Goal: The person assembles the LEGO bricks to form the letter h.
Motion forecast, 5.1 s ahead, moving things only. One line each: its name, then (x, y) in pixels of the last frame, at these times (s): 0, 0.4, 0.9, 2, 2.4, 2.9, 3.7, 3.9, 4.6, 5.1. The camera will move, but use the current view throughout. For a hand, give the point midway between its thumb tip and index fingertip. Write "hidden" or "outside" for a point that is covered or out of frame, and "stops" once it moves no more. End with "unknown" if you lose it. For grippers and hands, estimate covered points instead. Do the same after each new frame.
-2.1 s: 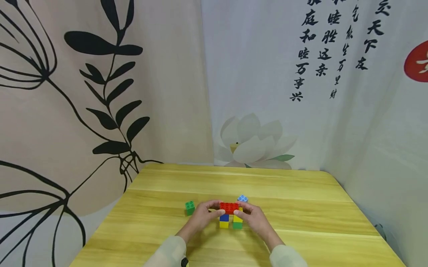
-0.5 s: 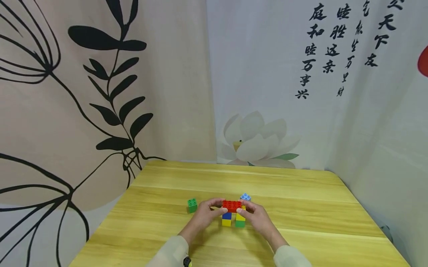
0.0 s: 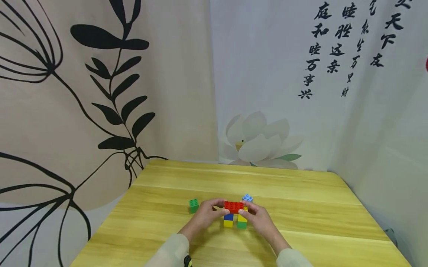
right hand: (235, 205) (235, 205) (235, 204) (256, 194) (253, 196) (248, 197) (245, 200) (246, 201) (248, 200) (246, 196)

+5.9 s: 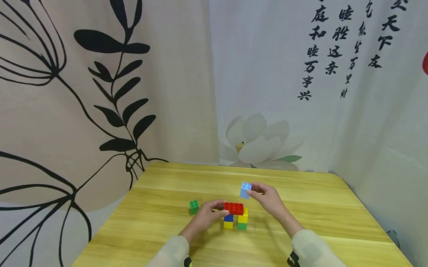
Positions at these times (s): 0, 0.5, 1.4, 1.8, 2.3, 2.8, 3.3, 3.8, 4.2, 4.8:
light blue LEGO brick: (245, 191) (239, 192) (230, 198) (230, 200) stops
right hand: (243, 187) (237, 190) (228, 195) (227, 198) stops

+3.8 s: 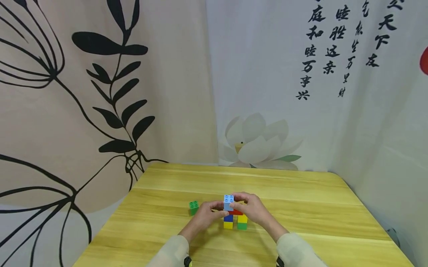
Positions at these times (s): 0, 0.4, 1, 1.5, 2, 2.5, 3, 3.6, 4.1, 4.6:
left hand: (225, 208) (225, 208) (225, 208) (225, 208) (223, 207) (216, 198) (198, 189) (186, 196) (187, 203) (187, 205)

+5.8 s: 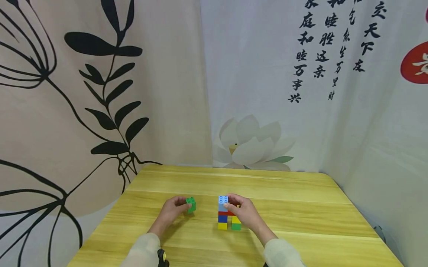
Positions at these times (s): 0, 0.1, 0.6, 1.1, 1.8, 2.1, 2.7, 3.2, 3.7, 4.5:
green square LEGO brick: (191, 205) (191, 203) (195, 194) (205, 187) (214, 186) (218, 187) (223, 193) stops
left hand: (185, 202) (186, 200) (189, 190) (199, 183) (208, 182) (213, 184) (218, 189) stops

